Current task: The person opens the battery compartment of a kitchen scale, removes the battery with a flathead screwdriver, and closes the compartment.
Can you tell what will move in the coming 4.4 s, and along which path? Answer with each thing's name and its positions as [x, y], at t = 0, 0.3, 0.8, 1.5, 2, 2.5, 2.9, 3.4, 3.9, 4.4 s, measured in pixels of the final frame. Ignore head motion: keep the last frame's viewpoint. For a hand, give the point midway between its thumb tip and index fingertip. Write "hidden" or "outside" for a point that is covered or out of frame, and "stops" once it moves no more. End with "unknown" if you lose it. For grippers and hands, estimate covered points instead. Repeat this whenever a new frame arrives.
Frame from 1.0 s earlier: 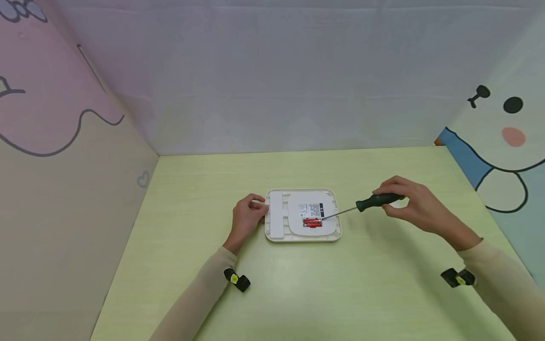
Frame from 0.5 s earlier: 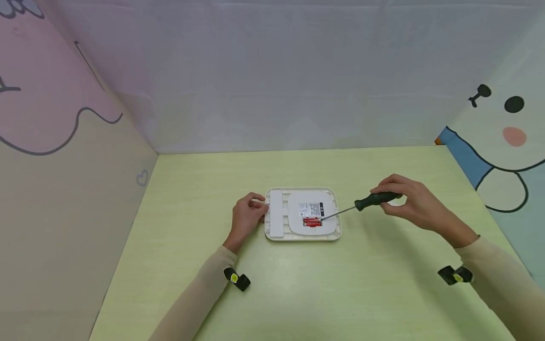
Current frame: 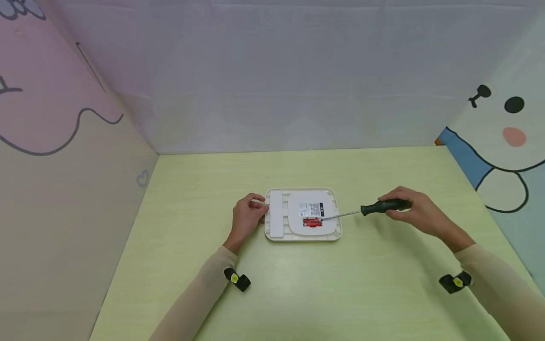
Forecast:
green-handled screwdriver: [367, 209] [368, 210] [369, 212] [377, 195] [367, 193] stops
left hand: [266, 204] [266, 205] [266, 205] [265, 205] [265, 205] [265, 205] [265, 205] [266, 205] [265, 200] [300, 185]
right hand: [381, 207] [383, 208] [385, 212] [391, 206] [377, 204] [369, 207] [366, 207] [365, 206] [384, 201] [402, 203]

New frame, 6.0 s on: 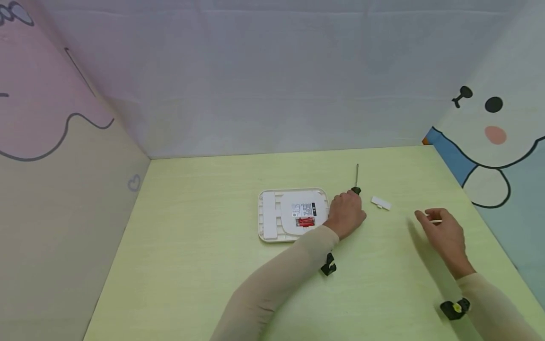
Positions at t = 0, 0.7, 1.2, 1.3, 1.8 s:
green-handled screwdriver: [355, 191] [362, 193] [360, 190] [361, 188] [354, 179]
left hand: [355, 207] [352, 203] [350, 201] [350, 200] [342, 194]
right hand: [421, 213] [420, 214] [416, 213] [414, 211] [395, 199]

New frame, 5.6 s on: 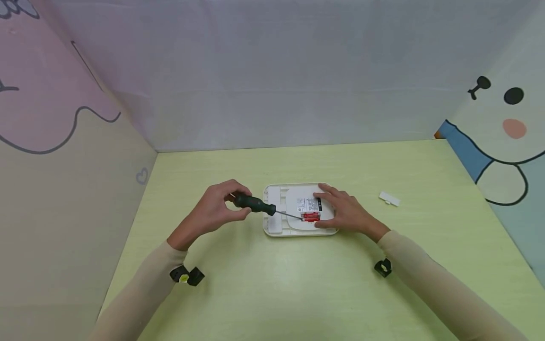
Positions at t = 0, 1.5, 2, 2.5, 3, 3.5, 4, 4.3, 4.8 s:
green-handled screwdriver: [268, 208] [261, 210] [270, 205] [262, 212] [258, 222] [257, 217] [259, 218] stops
left hand: [249, 205] [239, 208] [251, 200] [240, 211] [236, 226] [234, 219] [235, 220] [235, 226] [238, 226]

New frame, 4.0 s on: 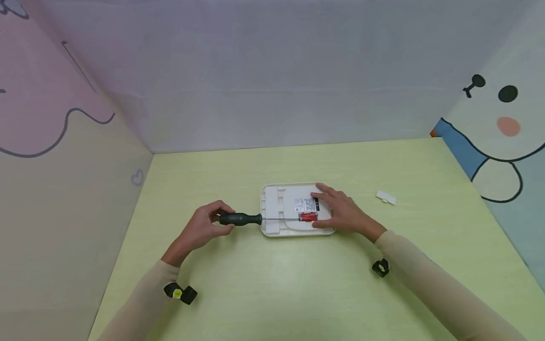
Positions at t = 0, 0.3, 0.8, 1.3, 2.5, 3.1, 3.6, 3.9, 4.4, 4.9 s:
green-handled screwdriver: [256, 219] [255, 223] [259, 222] [256, 218] [255, 221] [254, 222] [254, 224] [254, 220] [245, 194] [239, 182]
left hand: [233, 221] [232, 227] [235, 227] [231, 218] [232, 225] [232, 226] [233, 229] [231, 225] [225, 204] [221, 194]

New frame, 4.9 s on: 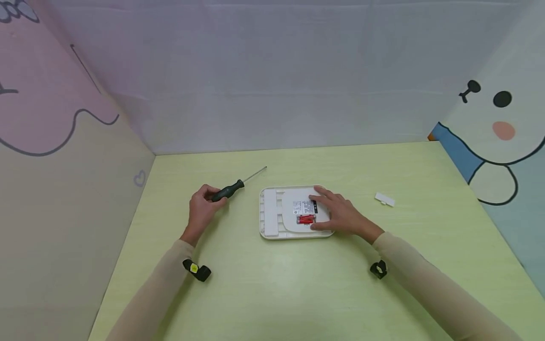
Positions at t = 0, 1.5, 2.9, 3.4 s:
left hand: [221, 196] [221, 199] [270, 206] [271, 207]

